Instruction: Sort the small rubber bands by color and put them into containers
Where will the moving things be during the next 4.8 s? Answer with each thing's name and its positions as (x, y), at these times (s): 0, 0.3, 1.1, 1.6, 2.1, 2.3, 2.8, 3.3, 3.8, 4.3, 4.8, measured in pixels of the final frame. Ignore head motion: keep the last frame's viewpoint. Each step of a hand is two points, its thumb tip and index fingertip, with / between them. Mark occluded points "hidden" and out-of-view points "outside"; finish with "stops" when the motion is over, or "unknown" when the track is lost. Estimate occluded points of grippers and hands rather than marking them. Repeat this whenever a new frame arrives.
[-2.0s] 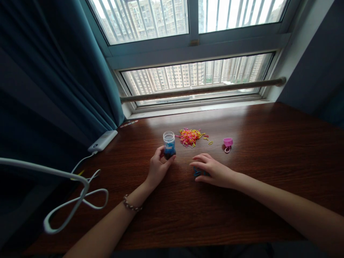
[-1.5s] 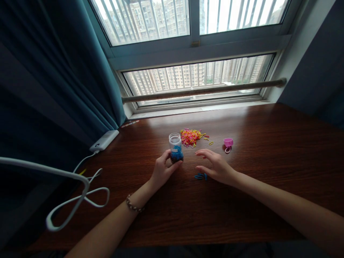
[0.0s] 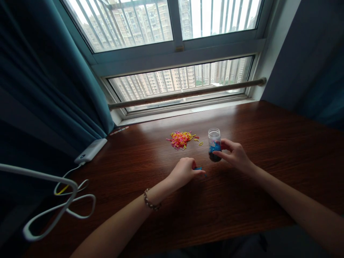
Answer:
clear plastic jar: (215, 145) (214, 146) (210, 157) (208, 159) (209, 155) (212, 148) (210, 152) (209, 156) (228, 135) (233, 134) (232, 134)
bunch of blue rubber bands: (198, 169) (202, 171) (188, 152) (193, 156) hidden hidden hidden hidden hidden hidden hidden
blue rubber band: hidden hidden (203, 176) (203, 176) (203, 176) (205, 176) (190, 155) (193, 158) hidden hidden hidden
left hand: (206, 173)/(197, 171) (199, 173)/(199, 172) (190, 155)/(188, 153) (195, 159)/(194, 156) (190, 155)/(189, 151) (203, 173)/(202, 170) (190, 155)/(189, 157) (192, 159)/(193, 159) (189, 157)/(191, 156) (187, 155)/(187, 164) (186, 153)/(186, 157)
right hand: (215, 153)/(215, 144) (215, 155)/(215, 145) (215, 164)/(210, 155) (212, 166)/(208, 156) (212, 162)/(209, 152) (214, 157)/(213, 145) (214, 158)/(211, 147) (213, 161)/(207, 151) (224, 140)/(227, 135) (227, 138)/(235, 132) (224, 145)/(231, 130)

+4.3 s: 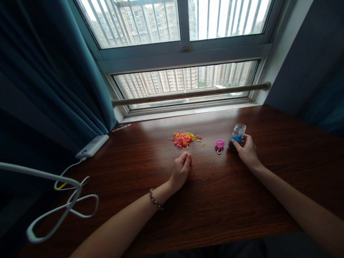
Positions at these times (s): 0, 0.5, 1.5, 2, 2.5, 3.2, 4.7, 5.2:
left hand: (191, 155)/(191, 165) (191, 154)/(190, 157) (178, 154)/(186, 147) (176, 150)/(181, 148) (176, 151)/(179, 146) (173, 148)/(174, 144) (169, 142)/(170, 146) (169, 145)/(167, 147)
right hand: (232, 140)/(240, 135) (230, 147)/(237, 133) (194, 143)/(190, 141) (194, 149)/(191, 154) (193, 149)/(185, 149) (190, 150)/(189, 153) stops

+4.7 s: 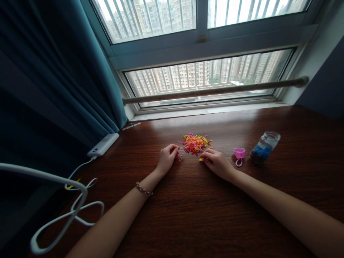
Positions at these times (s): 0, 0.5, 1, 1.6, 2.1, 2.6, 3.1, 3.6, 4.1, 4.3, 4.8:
small bunch of yellow rubber bands: (201, 159) (201, 159) (200, 159) (201, 160) (201, 160) (193, 194) stops
yellow rubber band: hidden hidden hidden hidden hidden hidden hidden hidden (186, 153) (187, 154) (195, 180)
left hand: (179, 148)/(180, 151) (179, 151)/(177, 152) (178, 150)/(177, 151) (181, 150)/(178, 151) (183, 151)/(182, 151) (187, 155)/(188, 158) (195, 166)/(199, 162) (195, 165)/(198, 153) (185, 154)/(186, 153) (185, 153)/(185, 153) (200, 175)/(194, 180)
right hand: (205, 159)/(200, 160) (205, 159)/(200, 160) (205, 159)/(200, 161) (205, 159)/(200, 160) (204, 159)/(200, 160) (198, 168)/(196, 168) (211, 151)/(206, 151) (209, 152)/(206, 154) (206, 153)/(205, 152) (196, 175)/(194, 172) (201, 161)/(198, 150)

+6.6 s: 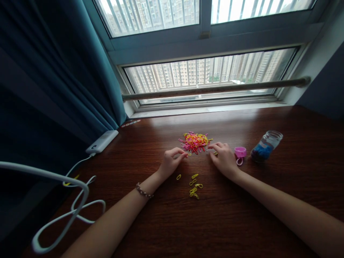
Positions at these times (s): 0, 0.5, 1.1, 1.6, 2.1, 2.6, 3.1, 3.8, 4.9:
yellow rubber band: (189, 154) (185, 152) (190, 172) stops
yellow rubber band: hidden hidden hidden (212, 140) (195, 169) (200, 195) stops
yellow rubber band: hidden hidden hidden hidden (184, 137) (180, 140) (177, 137) (193, 182) (188, 184)
left hand: (187, 154)/(187, 157) (184, 153)/(186, 158) (184, 141)/(187, 134) (182, 140)/(186, 137) (182, 139)/(186, 137) (178, 140)/(178, 135) (176, 137)/(177, 137) (192, 184)/(199, 180) (182, 141)/(184, 139)
right hand: (210, 151)/(208, 150) (198, 170)/(195, 169) (210, 146)/(208, 141) (214, 143)/(210, 141) (205, 163)/(200, 167) (203, 161)/(199, 163) (205, 156)/(200, 159) (209, 150)/(204, 143) (215, 142)/(211, 142)

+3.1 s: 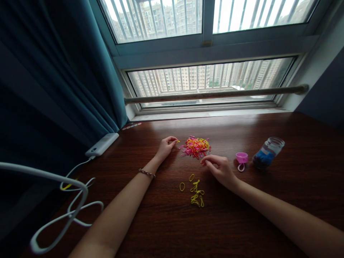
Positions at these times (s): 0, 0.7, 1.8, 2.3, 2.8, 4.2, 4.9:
yellow rubber band: (178, 141) (194, 188) (189, 191) stops
yellow rubber band: hidden hidden (212, 149) (210, 150) (209, 150) (208, 150) (209, 167)
left hand: (178, 141)/(178, 141) (194, 191)/(201, 186) (183, 146)/(185, 143) (181, 143)/(182, 141) (183, 143)/(182, 143) (182, 143)/(181, 140) (200, 169)/(192, 174)
right hand: (207, 161)/(202, 164) (210, 155)/(205, 148) (217, 147)/(213, 147) (214, 149)/(211, 149) (213, 150)/(211, 150) (211, 152)/(209, 151) (212, 152)/(206, 149)

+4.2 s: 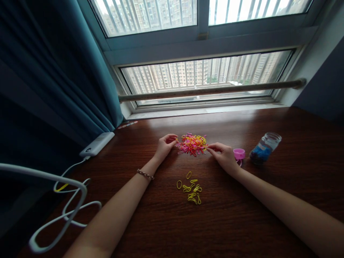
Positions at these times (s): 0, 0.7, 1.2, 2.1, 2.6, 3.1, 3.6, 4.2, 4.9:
yellow rubber band: (205, 148) (206, 164) (207, 178) stops
yellow rubber band: hidden hidden hidden hidden hidden (183, 144) (180, 142) (199, 165) (194, 170)
left hand: (179, 141)/(178, 138) (196, 166)/(189, 172) (185, 147)/(188, 147) (184, 149)/(189, 148) (182, 144)/(185, 141) (181, 144)/(182, 144) (180, 142)/(182, 143) (197, 165)/(198, 168) (182, 146)/(182, 145)

